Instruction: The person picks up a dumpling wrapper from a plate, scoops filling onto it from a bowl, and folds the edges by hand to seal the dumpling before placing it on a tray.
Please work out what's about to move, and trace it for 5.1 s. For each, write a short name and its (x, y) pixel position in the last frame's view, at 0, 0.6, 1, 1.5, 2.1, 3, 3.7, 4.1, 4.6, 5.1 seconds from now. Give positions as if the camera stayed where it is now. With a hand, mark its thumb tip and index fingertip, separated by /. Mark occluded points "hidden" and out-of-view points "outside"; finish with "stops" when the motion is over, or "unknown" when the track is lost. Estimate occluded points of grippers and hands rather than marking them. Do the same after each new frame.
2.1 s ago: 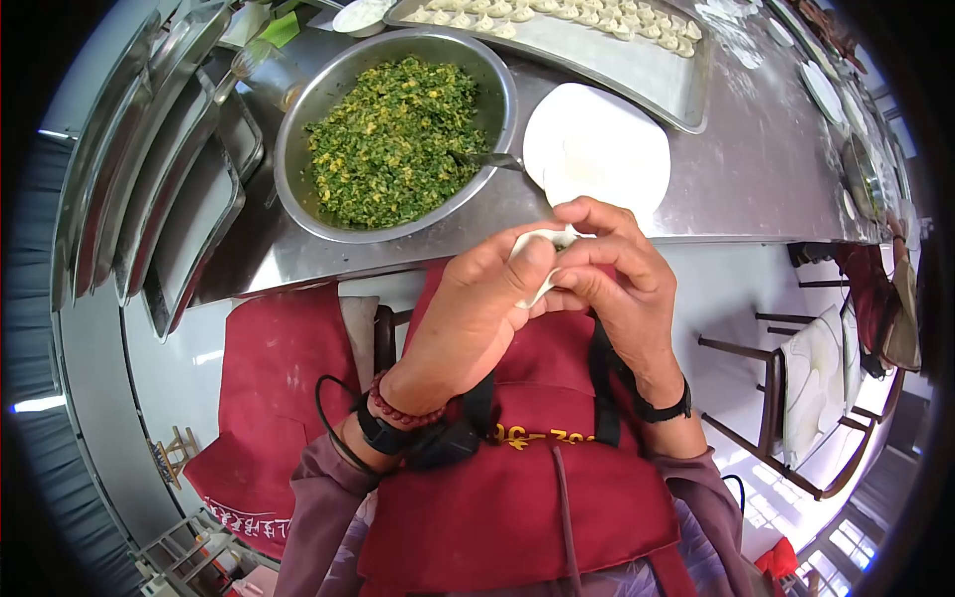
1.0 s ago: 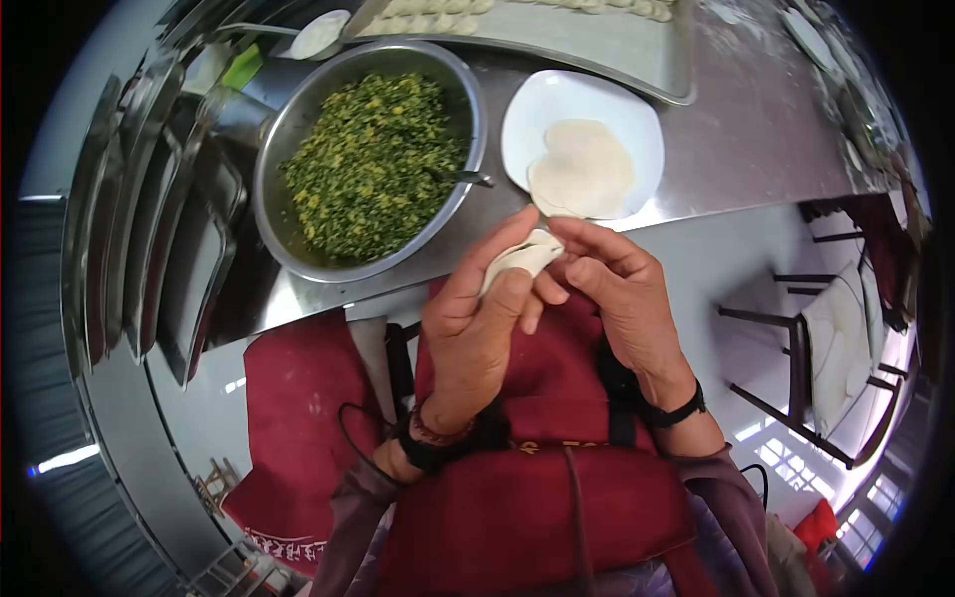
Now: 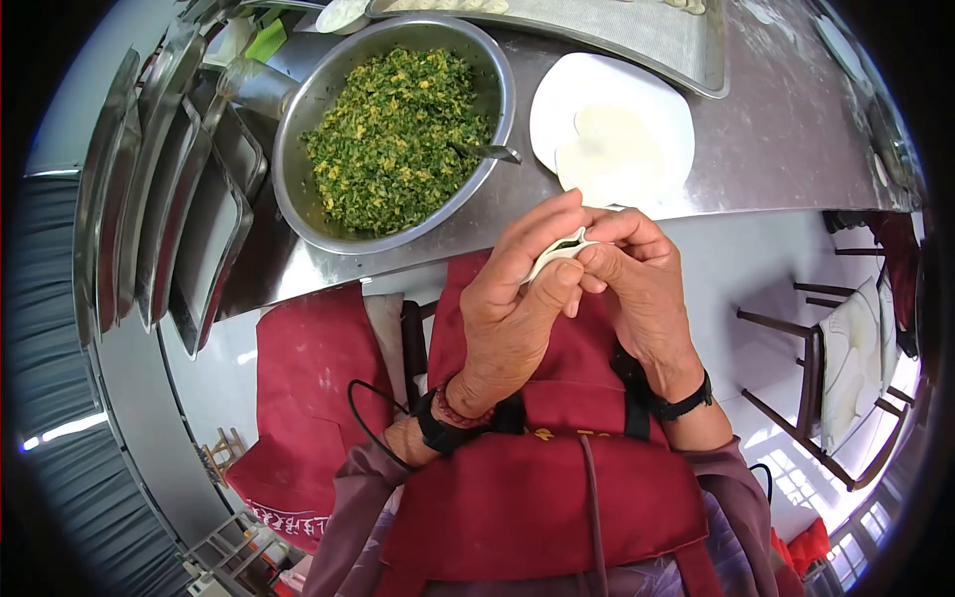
white pleated dumpling: (558, 254) (551, 266) (566, 258) (552, 292) (537, 290) (540, 285) (547, 270) (550, 276) (554, 274) (559, 272)
left hand: (570, 267)/(577, 212) (575, 267)/(566, 197) (569, 266)/(578, 211) (520, 234)/(593, 237) (493, 224)/(574, 251) (531, 245)/(562, 242) (506, 243)/(546, 246) (530, 262)/(551, 259) (515, 245)/(554, 250) (527, 252)/(564, 249)
right hand: (592, 247)/(589, 227) (590, 254)/(582, 238) (578, 269)/(575, 252) (579, 266)/(575, 261) (553, 285)/(548, 262) (556, 283)/(553, 262) (550, 274)/(550, 260) (545, 280)/(550, 260) (553, 270)/(552, 253) (551, 276)/(553, 251)

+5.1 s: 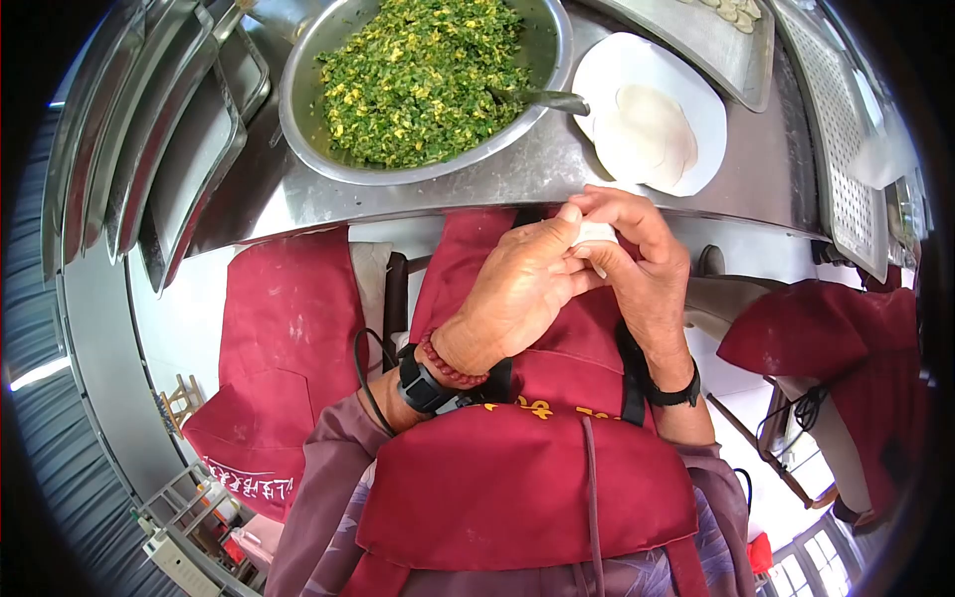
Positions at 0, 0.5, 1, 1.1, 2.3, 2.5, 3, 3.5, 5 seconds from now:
white pleated dumpling: (594, 237) (602, 265) (597, 264) (597, 260) (588, 229) (588, 246) (592, 250) (606, 237) (597, 273)
left hand: (566, 210)/(602, 215) (540, 186)/(608, 215) (538, 187)/(607, 212) (537, 185)/(609, 209) (538, 192)/(593, 199) (566, 213)/(596, 210) (570, 209)/(596, 205) (573, 203)/(607, 200) (552, 185)/(618, 225)
right hand: (582, 241)/(591, 215) (590, 246)/(585, 233) (582, 240)/(569, 215) (583, 244)/(572, 217) (594, 234)/(589, 213) (595, 240)/(589, 222) (597, 241)/(593, 223) (605, 236)/(600, 210) (598, 294)/(587, 276)

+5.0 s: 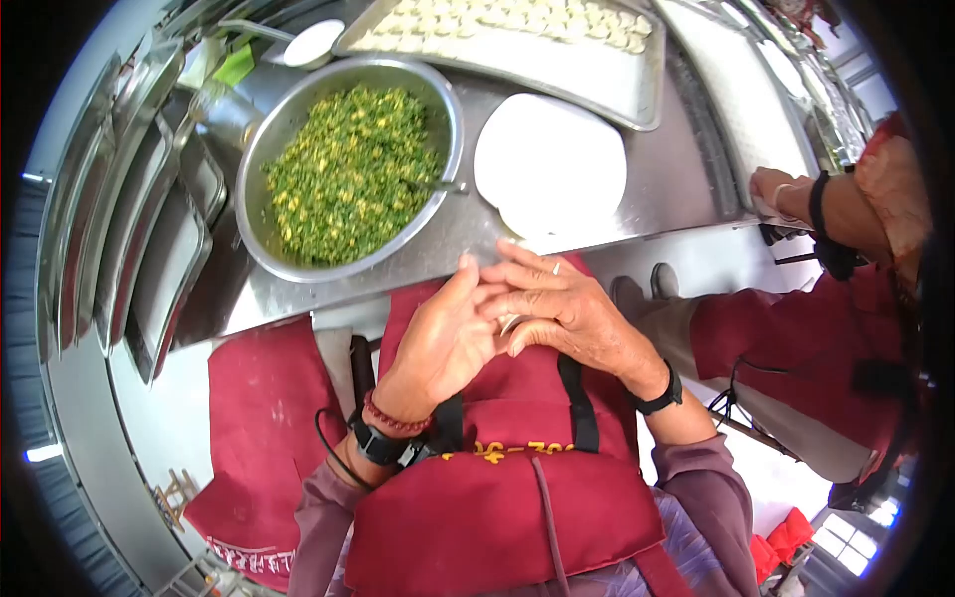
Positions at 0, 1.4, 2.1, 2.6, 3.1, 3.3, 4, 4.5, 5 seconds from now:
white pleated dumpling: (507, 321) (599, 43) (593, 42) stops
round white dumpling wrapper: (555, 179) (555, 179) (555, 179) (555, 179) (555, 179) (555, 179) (540, 188) (554, 186) (454, 278)
left hand: (457, 257)/(521, 276) (438, 229)/(486, 233) (442, 229)/(487, 232) (446, 227)/(487, 228) (446, 228)/(483, 233) (448, 237)/(487, 237) (472, 252)/(503, 248) (483, 238)/(518, 237) (425, 271)/(455, 252)
right hand: (514, 338)/(499, 326) (599, 32)/(603, 46) (592, 59)/(598, 40) (583, 53)/(595, 39) (603, 47)/(618, 41) (604, 81)/(605, 72) (529, 215)/(530, 201) (592, 161)/(570, 163) (496, 228)/(498, 218)

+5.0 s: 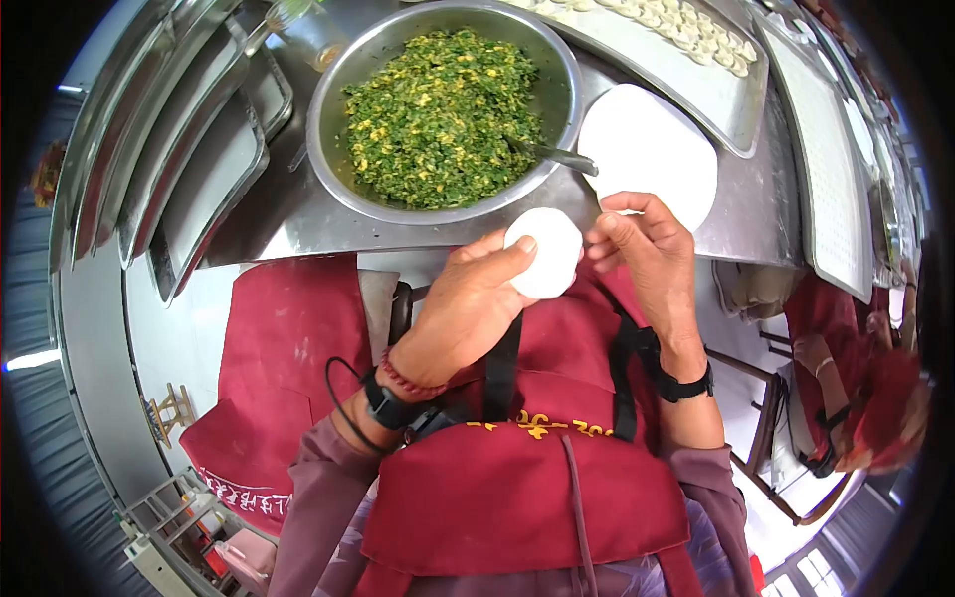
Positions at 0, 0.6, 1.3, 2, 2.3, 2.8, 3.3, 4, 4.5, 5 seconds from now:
round white dumpling wrapper: (542, 252) (435, 223) (415, 212) (442, 165) (433, 169) (424, 179) (474, 201) (531, 236) (537, 245) (544, 237)
metal filling spoon: (558, 155) (541, 150) (549, 108) (531, 125) (472, 221) (517, 147) (555, 149) (564, 150) stops
left hand: (530, 241)/(557, 227) (392, 202)/(429, 176) (339, 188)/(387, 165) (357, 136)/(416, 119) (355, 137)/(399, 122) (345, 154)/(392, 133) (382, 164)/(456, 154) (479, 200)/(537, 187) (553, 255)/(554, 209) (525, 242)/(532, 196)
right hand: (605, 214)/(605, 203) (547, 158)/(544, 143) (581, 84)/(558, 96) (600, 122)/(569, 122) (493, 313)/(480, 262) (586, 193)/(570, 170) (559, 183)/(570, 166) (551, 252)/(562, 234) (559, 238)/(568, 221) (558, 244)/(578, 195)

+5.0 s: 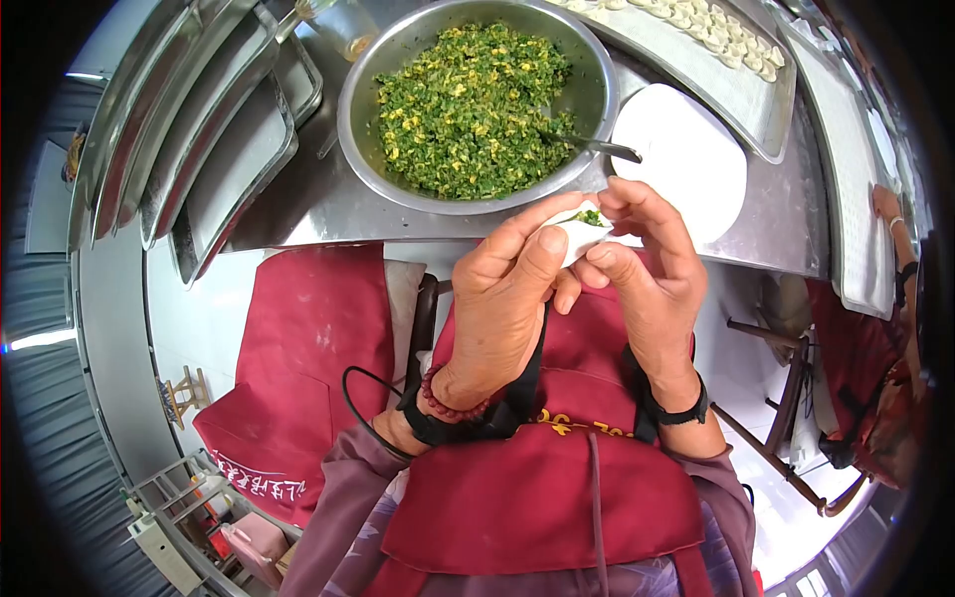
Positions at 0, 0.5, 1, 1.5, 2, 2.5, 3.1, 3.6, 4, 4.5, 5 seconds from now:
round white dumpling wrapper: (576, 233) (568, 237) (560, 240) (573, 225) (572, 228) (574, 240) (570, 244) (566, 260) (564, 260) (557, 270) (570, 252)
left hand: (562, 235)/(568, 190) (579, 252)/(574, 192) (573, 250)/(574, 201) (576, 239)/(578, 185) (574, 236)/(577, 190) (589, 254)/(583, 195) (597, 253)/(584, 190) (592, 277)/(586, 197) (512, 205)/(594, 222) (524, 207)/(581, 231) (543, 242)/(589, 235)
right hand: (593, 239)/(614, 191) (604, 243)/(609, 199) (607, 240)/(603, 222) (609, 229)/(582, 202) (610, 220)/(604, 200) (597, 224)/(598, 207) (601, 238)/(598, 226) (592, 256)/(586, 241) (589, 254)/(587, 243) (575, 269)/(571, 253) (578, 257)/(584, 235)

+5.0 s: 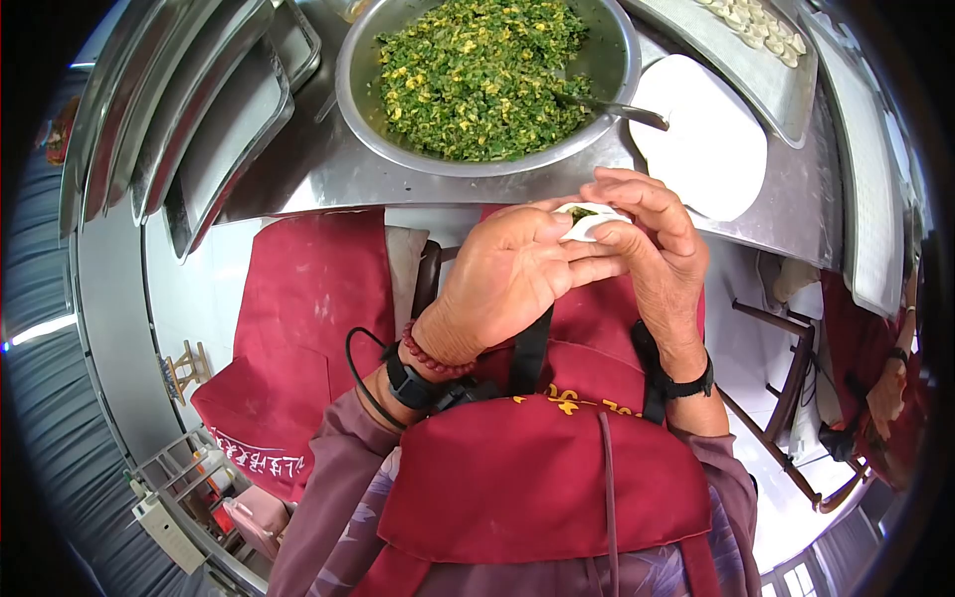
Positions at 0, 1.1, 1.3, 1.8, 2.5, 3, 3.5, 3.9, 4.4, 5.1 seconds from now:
round white dumpling wrapper: (588, 221) (579, 224) (578, 228) (590, 230) (587, 233) (600, 234) (601, 237) (610, 268) (615, 265) (606, 217)
left hand: (559, 209)/(609, 204) (537, 187)/(592, 195) (540, 188)/(590, 196) (569, 199)/(609, 213) (555, 190)/(598, 195) (567, 196)/(604, 208) (537, 173)/(613, 201) (545, 177)/(619, 202) (545, 176)/(619, 200) (538, 175)/(609, 190)
right hand: (596, 227)/(603, 204) (587, 226)/(587, 208) (582, 234)/(586, 213) (576, 239)/(582, 203) (581, 234)/(586, 219) (582, 237)/(590, 204) (593, 236)/(588, 217) (589, 241)/(580, 227) (595, 234)/(585, 219) (608, 228)/(605, 194)

